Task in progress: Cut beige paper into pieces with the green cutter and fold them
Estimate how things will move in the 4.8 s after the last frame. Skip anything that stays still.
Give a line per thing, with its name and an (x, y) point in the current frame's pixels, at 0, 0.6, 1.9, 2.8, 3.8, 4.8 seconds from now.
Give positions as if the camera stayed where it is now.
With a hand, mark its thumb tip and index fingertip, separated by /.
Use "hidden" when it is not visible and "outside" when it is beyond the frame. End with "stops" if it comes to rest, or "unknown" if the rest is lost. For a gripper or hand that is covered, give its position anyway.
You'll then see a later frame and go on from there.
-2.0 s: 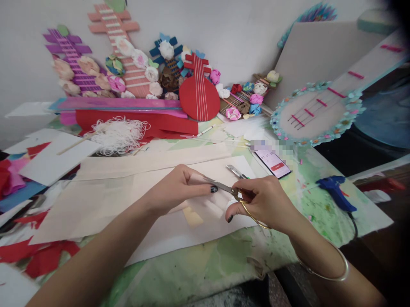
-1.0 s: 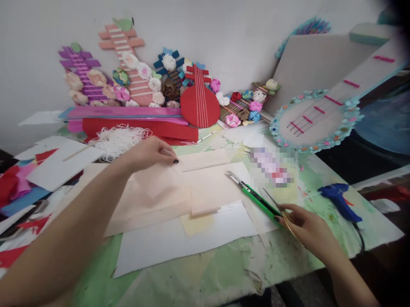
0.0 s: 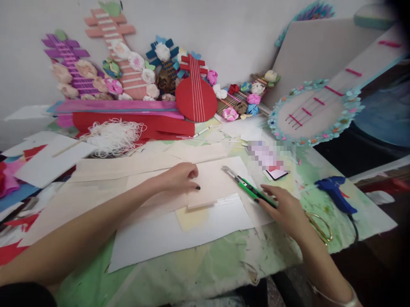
green utility cutter: (254, 190) (246, 198) (239, 219) (245, 224) (231, 203) (225, 198)
small beige paper piece: (201, 196) (201, 200) (202, 200) (198, 186) (198, 190) (197, 194)
left hand: (198, 185)/(194, 178) (195, 184)/(197, 180) (192, 189)/(191, 189) (192, 172)/(187, 171) (191, 177)/(196, 174) (198, 188)/(207, 188)
right hand: (261, 197)/(261, 188) (262, 206)/(258, 198) (263, 210)/(258, 199) (263, 209)/(258, 200) (251, 188)/(243, 184) (239, 182)/(229, 179)

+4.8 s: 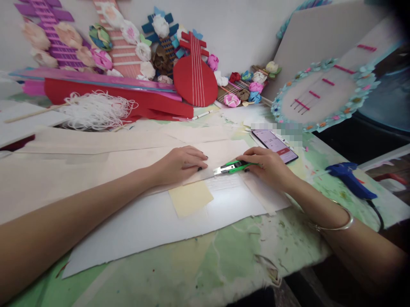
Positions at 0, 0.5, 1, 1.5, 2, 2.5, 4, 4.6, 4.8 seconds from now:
green utility cutter: (238, 166) (232, 164) (237, 166) (243, 172) (247, 173) (246, 172) (242, 178) (246, 182) (241, 181)
left hand: (199, 167)/(209, 168) (199, 166)/(209, 169) (198, 166)/(209, 168) (198, 166)/(208, 168) (197, 164)/(207, 165) (195, 160)/(195, 163) stops
right hand: (247, 163)/(235, 159) (246, 160)/(234, 157) (247, 164)/(234, 160) (255, 170)/(243, 166) (261, 175)/(251, 168) (257, 172)/(246, 166) (252, 180)/(241, 175) (257, 186)/(246, 179) (254, 185)/(242, 178)

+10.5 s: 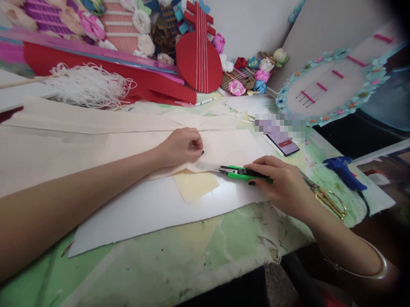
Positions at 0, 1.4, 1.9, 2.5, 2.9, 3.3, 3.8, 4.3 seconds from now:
green utility cutter: (241, 173) (248, 176) (240, 169) (237, 166) (239, 164) (238, 167) (235, 170) (241, 177)
left hand: (200, 152)/(200, 152) (200, 151)/(200, 152) (201, 149)/(201, 150) (202, 144)/(201, 146) (202, 142)/(202, 144) (201, 145)/(201, 146) (199, 146)/(199, 148) (201, 148)/(199, 149)
right hand: (254, 176)/(244, 170) (260, 179)/(249, 171) (254, 170)/(241, 165) (251, 167)/(239, 162) (249, 165)/(238, 159) (246, 168)/(235, 162) (247, 172)/(237, 166) (252, 181)/(243, 173)

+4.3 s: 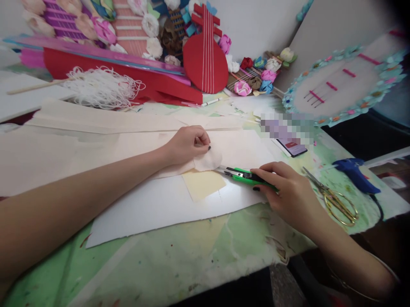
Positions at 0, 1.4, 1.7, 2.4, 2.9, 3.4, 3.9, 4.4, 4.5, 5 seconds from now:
green utility cutter: (247, 177) (293, 201) (251, 218) (292, 176) (269, 133) (263, 146) (264, 146) (262, 147) (259, 149) (254, 155)
small beige paper piece: (208, 159) (214, 155) (215, 153) (215, 153) (215, 153) (213, 151) (212, 146) (225, 138) (224, 138) (218, 148)
left hand: (208, 148)/(206, 149) (211, 146)/(216, 146) (208, 156)/(213, 159) (207, 153)/(214, 146) (207, 152)/(210, 149) (211, 138)/(206, 130) (209, 134)/(208, 128) (224, 118)/(219, 117) (222, 116)/(218, 115) (213, 125)/(209, 127)
right hand: (259, 181)/(249, 173) (301, 196)/(279, 180) (255, 248)/(246, 193) (288, 184)/(279, 174) (263, 141)/(266, 135) (267, 155)/(267, 152) (269, 156)/(267, 150) (266, 154)/(264, 148) (266, 154)/(260, 148) (259, 157)/(249, 153)

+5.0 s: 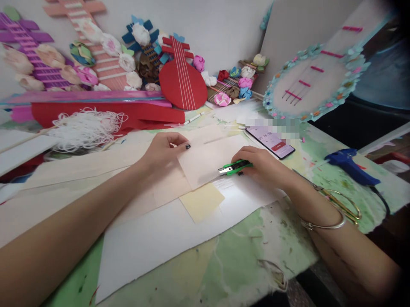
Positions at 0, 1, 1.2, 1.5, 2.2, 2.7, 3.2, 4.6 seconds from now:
small beige paper piece: (201, 166) (204, 175) (203, 176) (203, 176) (203, 176) (203, 176) (203, 176) (201, 173)
left hand: (191, 146)/(189, 148) (204, 168)/(214, 158) (204, 167)/(213, 160) (204, 167)/(213, 159) (203, 166)/(212, 160) (204, 166)/(212, 159) (204, 166)/(211, 159) (199, 160)/(204, 152)
right hand: (243, 168)/(232, 166) (240, 169)/(228, 169) (240, 170)/(228, 170) (242, 170)/(229, 170) (248, 174)/(235, 175) (242, 172)/(229, 171) (246, 174)/(233, 174) (239, 172)/(226, 171)

